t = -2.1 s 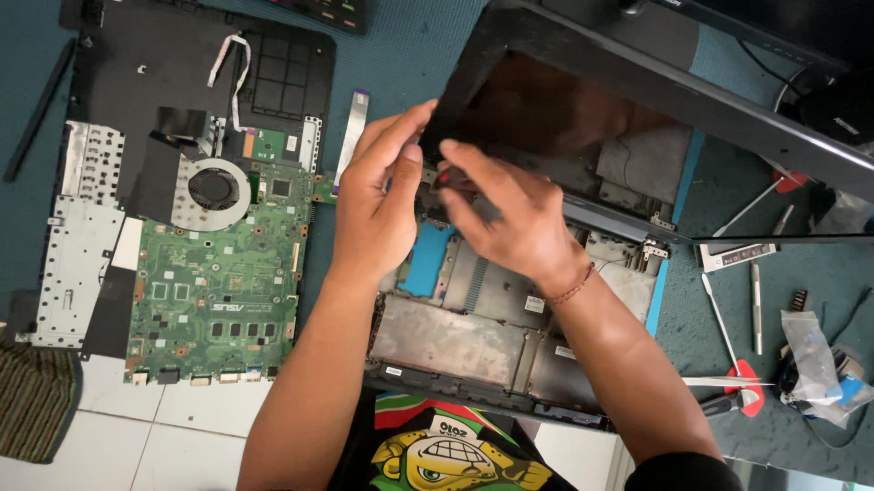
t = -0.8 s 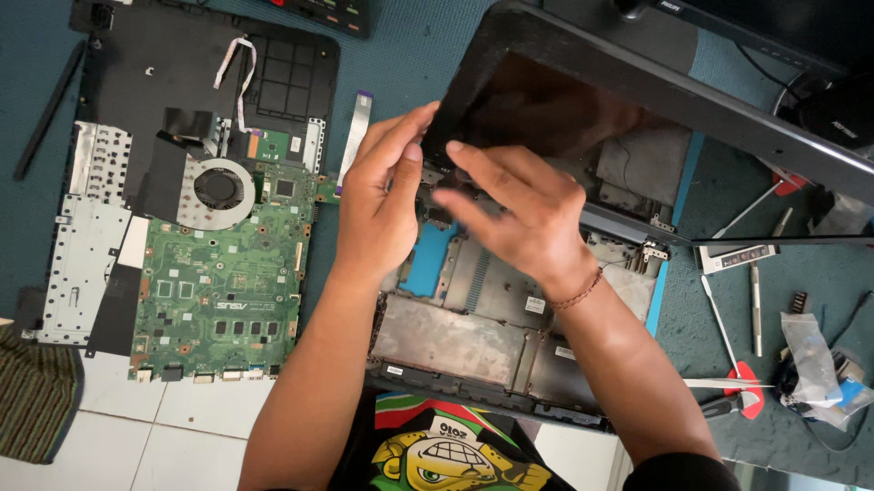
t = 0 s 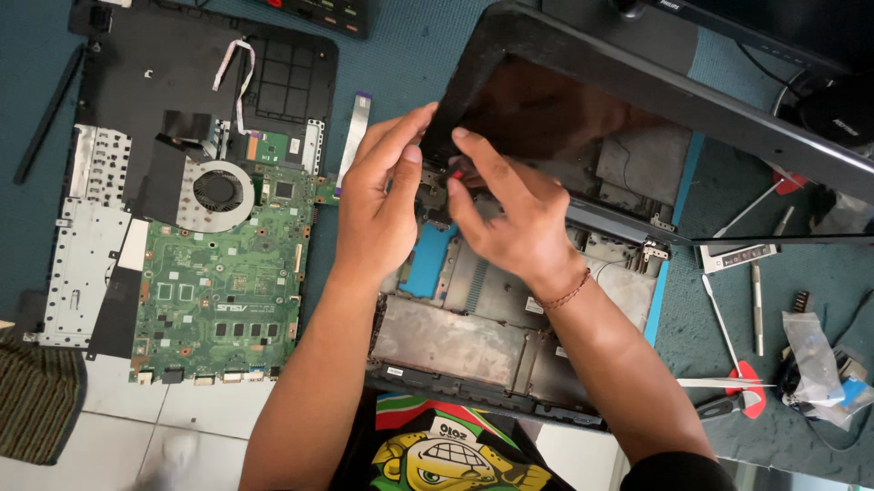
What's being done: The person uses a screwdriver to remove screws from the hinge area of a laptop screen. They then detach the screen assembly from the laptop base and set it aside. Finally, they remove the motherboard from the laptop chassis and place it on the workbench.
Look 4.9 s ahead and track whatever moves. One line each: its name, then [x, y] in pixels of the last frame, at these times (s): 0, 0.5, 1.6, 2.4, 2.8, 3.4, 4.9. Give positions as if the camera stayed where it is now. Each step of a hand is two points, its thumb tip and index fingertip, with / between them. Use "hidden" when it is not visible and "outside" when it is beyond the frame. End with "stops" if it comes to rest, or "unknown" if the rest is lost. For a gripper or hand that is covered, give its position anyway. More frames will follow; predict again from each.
red and black precision screwdriver: [460, 172] [459, 170] [463, 178] [461, 177] [459, 180] [458, 174] [507, 188]
left hand: [413, 146]/[430, 104] [412, 145]/[429, 104] [413, 146]/[431, 104] [418, 147]/[433, 109] [416, 148]/[431, 109] [411, 151]/[431, 109] [423, 180]/[424, 143]
right hand: [452, 173]/[449, 136] [447, 175]/[456, 141] [455, 182]/[454, 143] [448, 179]/[455, 137] [445, 181]/[450, 143] [448, 177]/[450, 138] [490, 189]/[532, 131]

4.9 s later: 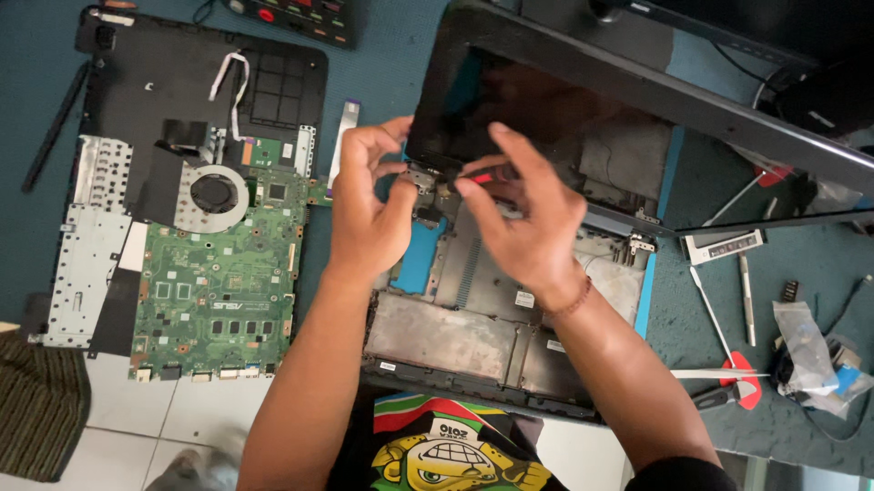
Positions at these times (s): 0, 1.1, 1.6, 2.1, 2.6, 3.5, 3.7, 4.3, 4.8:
red and black precision screwdriver: [481, 177] [545, 208] [524, 207] [489, 184] [458, 166] [447, 165] [441, 167] stops
left hand: [404, 174]/[403, 139] [465, 212]/[468, 206] [476, 231]/[468, 211] [399, 168]/[411, 110] [389, 161]/[409, 113] stops
right hand: [465, 179]/[500, 121] [555, 202]/[579, 203] [514, 204]/[545, 200] [475, 189]/[513, 144] [446, 172]/[483, 143] [434, 166]/[470, 140] [434, 172]/[452, 151] [428, 177]/[440, 159] [442, 175]/[453, 166]

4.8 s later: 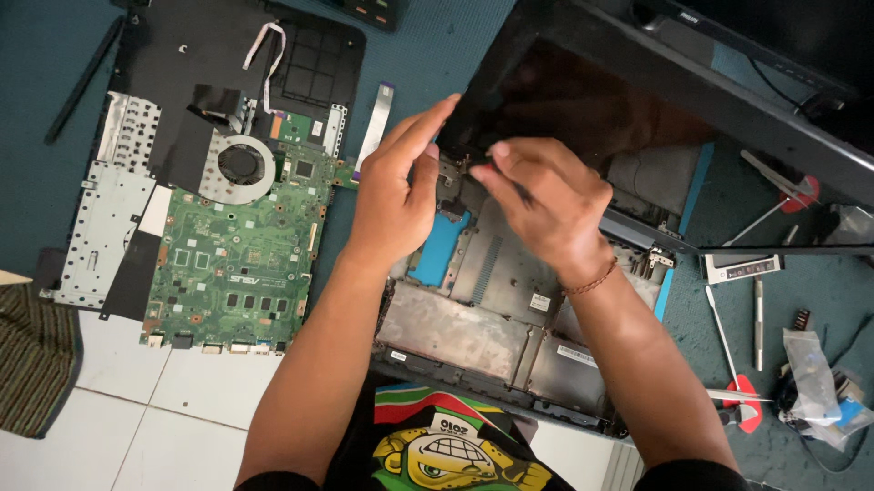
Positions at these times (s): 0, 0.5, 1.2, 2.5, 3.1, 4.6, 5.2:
right hand: [483, 167]/[496, 158] [467, 164]/[474, 148] [481, 157]/[484, 133] [481, 156]/[493, 133] stops

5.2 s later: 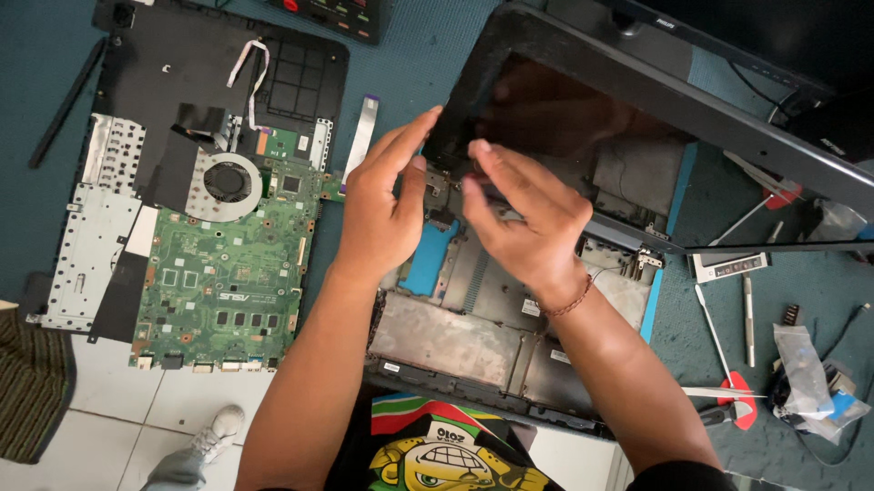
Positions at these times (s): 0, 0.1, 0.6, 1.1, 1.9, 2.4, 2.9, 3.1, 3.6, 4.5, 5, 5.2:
red and black precision screwdriver: [475, 173] [476, 172] [470, 168] [460, 174] [492, 162] [482, 166] [475, 165] [471, 166] [462, 174] [470, 172] stops
right hand: [466, 173]/[476, 147] [464, 170]/[481, 144] [463, 167]/[473, 147] [454, 176]/[458, 160] [489, 172]/[506, 154] [475, 171]/[490, 149] [471, 167]/[481, 141] [466, 164]/[475, 140] [458, 176]/[464, 157] [462, 175]/[471, 157] [459, 174]/[465, 167] [462, 172]/[470, 166]

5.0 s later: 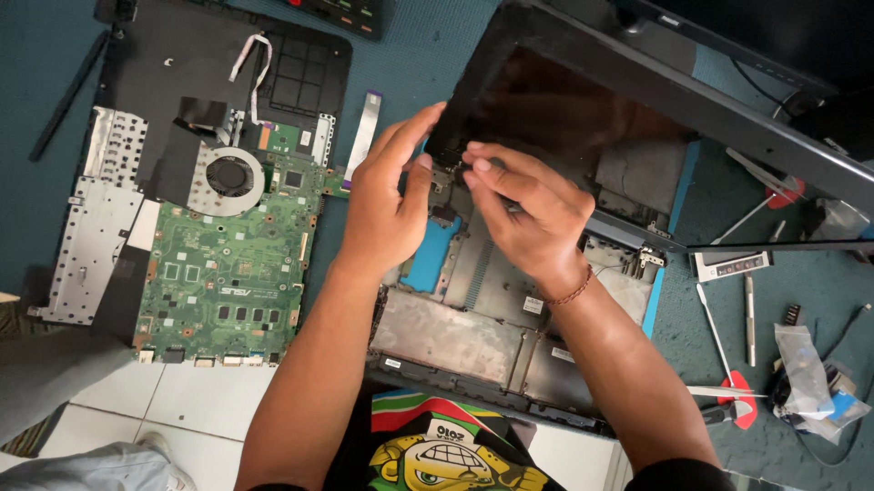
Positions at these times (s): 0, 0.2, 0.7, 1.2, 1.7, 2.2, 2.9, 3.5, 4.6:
red and black precision screwdriver: [477, 166] [479, 165] [482, 164] [506, 174] [564, 194] [555, 195] [538, 207] [538, 207] [539, 217]
left hand: [419, 157]/[441, 103] [420, 155]/[440, 105] [420, 155]/[440, 104] [432, 184]/[438, 151] [473, 201]/[472, 196] [475, 197]/[471, 189] [491, 219]/[477, 182] [487, 218]/[484, 197] [468, 198]/[476, 204]
right hand: [463, 169]/[469, 162] [466, 167]/[474, 161] [471, 167]/[480, 159] [512, 173]/[538, 162] [599, 194]/[638, 188] [585, 195]/[619, 193] [556, 208]/[576, 204] [557, 210]/[571, 206] [561, 223]/[561, 223]

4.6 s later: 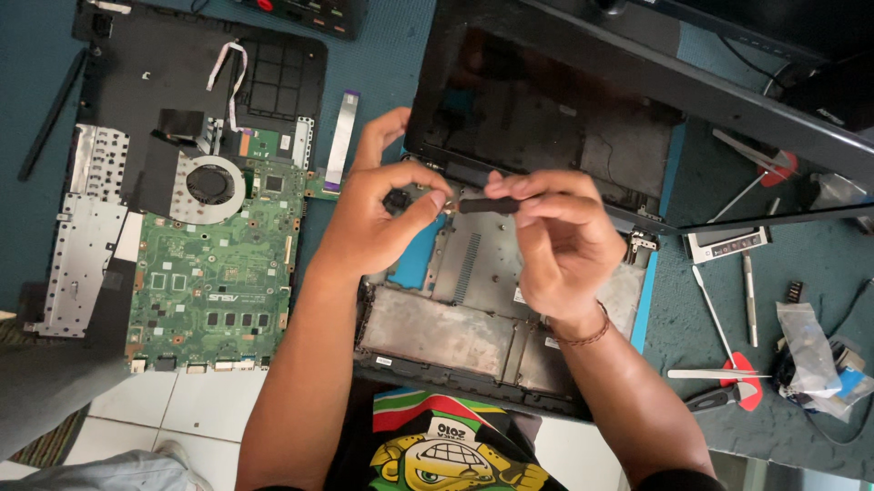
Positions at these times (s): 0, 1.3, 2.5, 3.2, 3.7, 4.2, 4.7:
red and black precision screwdriver: [503, 206] [610, 223] [743, 266] [775, 273] [762, 272] [736, 250] [725, 245]
left hand: [440, 192]/[448, 197] [438, 177]/[428, 155] [707, 224]/[714, 154] [847, 222]/[870, 154] [850, 221]/outside [830, 204]/[872, 154] [832, 199]/outside
right hand: [525, 211]/[525, 211] [637, 218]/[652, 173] [740, 235]/[750, 242] [852, 267]/[772, 263] [750, 269]/[758, 265] [734, 244]/[732, 245] [715, 238]/[719, 242]

